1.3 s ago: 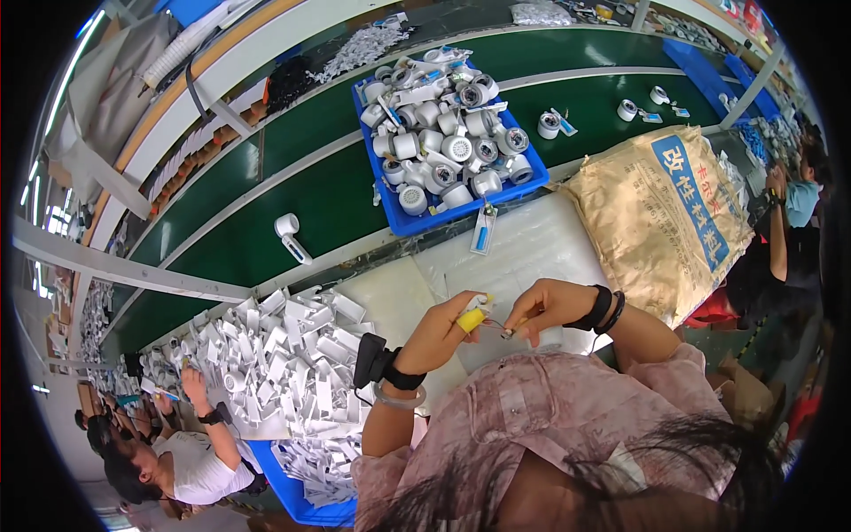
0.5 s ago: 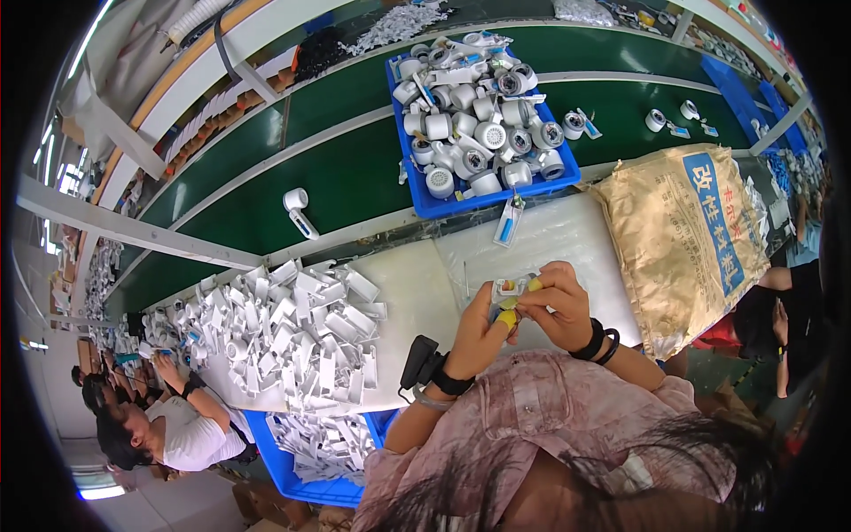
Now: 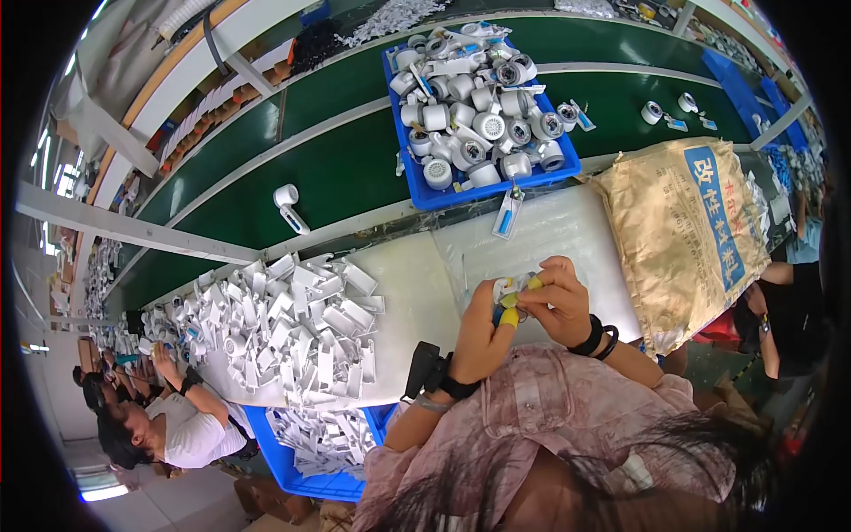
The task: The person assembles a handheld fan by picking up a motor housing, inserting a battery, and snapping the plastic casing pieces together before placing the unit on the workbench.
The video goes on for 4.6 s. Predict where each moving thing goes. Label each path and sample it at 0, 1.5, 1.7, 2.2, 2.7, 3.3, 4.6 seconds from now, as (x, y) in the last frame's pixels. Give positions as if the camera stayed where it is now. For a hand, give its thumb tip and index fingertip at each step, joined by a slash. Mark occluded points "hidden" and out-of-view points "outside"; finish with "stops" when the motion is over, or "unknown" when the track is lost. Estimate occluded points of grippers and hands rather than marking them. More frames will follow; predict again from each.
white handheld fan with blue battery: (509, 295) (507, 283) (506, 278) (460, 257) (342, 195) (297, 211) (297, 211)
white handheld fan with blue battery: (572, 116) (572, 116) (572, 116) (572, 116) (560, 111) (586, 86) (470, 294)
left hand: (508, 317)/(507, 288) (510, 306)/(515, 301) (509, 304)/(515, 301) (412, 258)/(422, 251) (343, 227)/(324, 217) (415, 247)/(405, 226) (472, 297)/(476, 281)
right hand: (521, 306)/(522, 299) (527, 303)/(524, 300) (525, 302)/(523, 299) (534, 235)/(535, 217) (555, 110)/(559, 110) (596, 95)/(593, 102) (508, 320)/(509, 314)

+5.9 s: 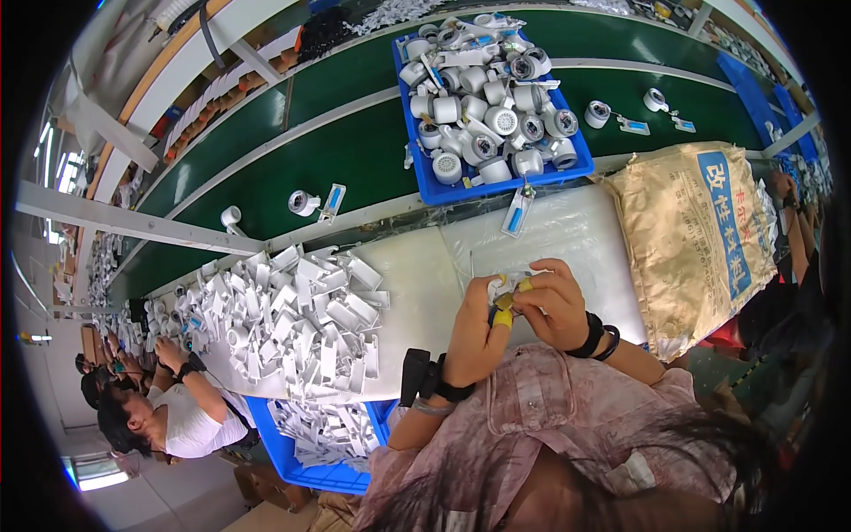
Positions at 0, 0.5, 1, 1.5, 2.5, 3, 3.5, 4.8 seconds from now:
white handheld fan with blue battery: (505, 290) (506, 291) (508, 293) (477, 294) (276, 183) stops
white handheld fan with blue battery: (609, 118) (609, 118) (609, 118) (609, 118) (606, 120) (560, 255) (504, 312) (507, 290)
left hand: (493, 313)/(501, 285) (499, 315)/(499, 285) (504, 316)/(502, 287) (466, 278)/(474, 265) (432, 235)/(438, 214) (541, 269)/(541, 233) (510, 295)/(511, 269) (500, 300)/(506, 275)
right hand: (517, 305)/(519, 298) (518, 304)/(518, 298) (519, 307)/(519, 301) (513, 283)/(513, 275) (607, 116)/(600, 110) (567, 258)/(550, 245) (529, 310)/(523, 289) (527, 302)/(527, 294)

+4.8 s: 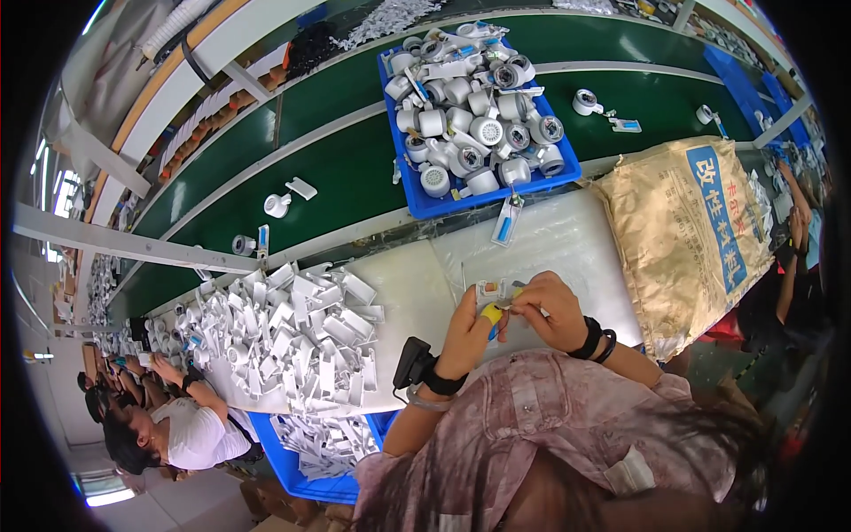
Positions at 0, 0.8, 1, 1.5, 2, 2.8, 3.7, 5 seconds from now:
white handheld fan with blue battery: (496, 301) (504, 300) (506, 301) (507, 302) (475, 305) (319, 202) stops
white handheld fan with blue battery: (596, 108) (596, 108) (596, 108) (596, 108) (596, 108) (568, 107) (535, 286) (458, 292)
left hand: (491, 310)/(496, 285) (501, 321)/(506, 293) (502, 323)/(507, 293) (505, 315)/(507, 292) (461, 290)/(469, 279) (374, 242)/(366, 224) (492, 294)/(497, 283) (487, 311)/(486, 282)
right hand: (518, 311)/(517, 304) (517, 310)/(516, 304) (521, 308)/(519, 302) (519, 311)/(518, 304) (520, 291)/(518, 279) (579, 131)/(582, 130) (535, 289)/(521, 275) (509, 305)/(506, 296)

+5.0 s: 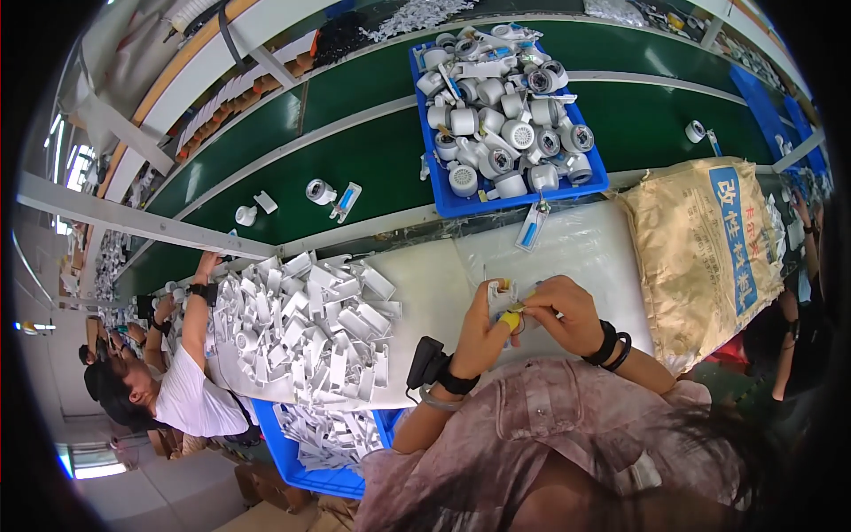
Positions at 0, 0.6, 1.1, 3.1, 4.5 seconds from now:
white handheld fan with blue battery: (507, 301) (516, 303) (519, 303) (371, 191) (325, 192)
white handheld fan with blue battery: (701, 133) (701, 133) (701, 133) (692, 121) (630, 141)
left hand: (510, 316)/(511, 287) (510, 329)/(519, 294) (511, 329)/(521, 294) (357, 200)/(345, 192) (508, 267)/(500, 234)
right hand: (533, 311)/(531, 302) (529, 319)/(530, 310) (531, 320)/(531, 312) (662, 142)/(667, 141) (627, 144)/(613, 151)

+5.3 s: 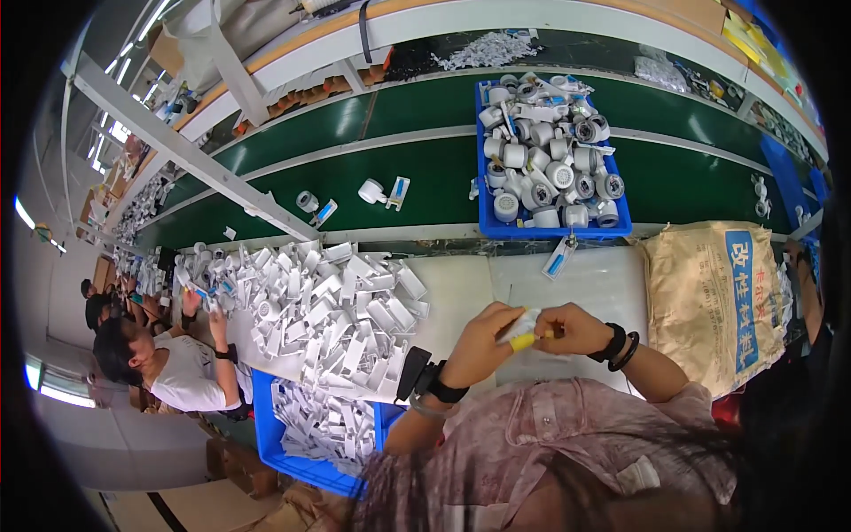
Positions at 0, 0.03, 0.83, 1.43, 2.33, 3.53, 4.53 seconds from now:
white handheld fan with blue battery: (524, 329) (518, 325) (523, 322) (526, 326) (531, 324) (525, 318) (505, 337)
left hand: (528, 346)/(532, 316) (524, 339)/(526, 310) (519, 341)/(523, 310) (522, 346)/(526, 316) (527, 338)/(529, 320) (499, 322)/(526, 319) (481, 328)/(503, 319)
right hand: (543, 349)/(543, 347) (539, 340)/(541, 337) (541, 331)/(537, 322) (541, 335)/(540, 326) (540, 337)/(541, 327) (523, 287)/(541, 277) (458, 307)/(508, 300)

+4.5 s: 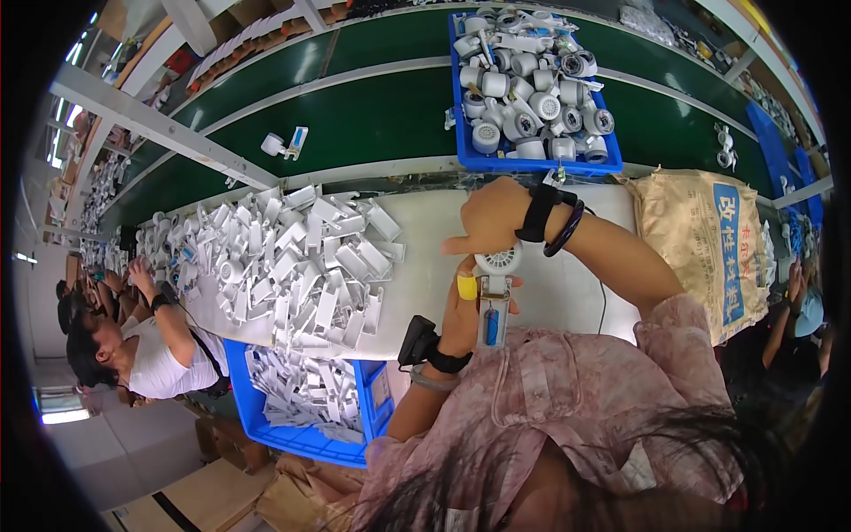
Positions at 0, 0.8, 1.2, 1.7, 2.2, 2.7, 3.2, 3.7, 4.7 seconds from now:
white handheld fan with blue battery: (496, 279) (450, 264) (430, 283) (349, 373) (385, 348) (417, 295) (440, 282) (449, 262) (459, 264)
white plastic handle cover: hidden hidden hidden hidden (400, 300) (557, 235) (545, 262) (485, 278) (484, 282)
left hand: (469, 269)/(492, 258) (435, 256)/(447, 238) (419, 277)/(426, 258) (334, 371)/(331, 359) (365, 348)/(367, 334) (403, 288)/(402, 276) (423, 273)/(430, 259) (437, 253)/(436, 243) (465, 267)/(447, 244)
right hand: (441, 247)/(496, 237) (487, 271)/(478, 249) (460, 316)/(450, 274) (381, 350)/(352, 335) (432, 305)/(418, 304) (547, 247)/(550, 235) (558, 275)/(550, 249) (495, 303)/(498, 266) (484, 303)/(489, 269)

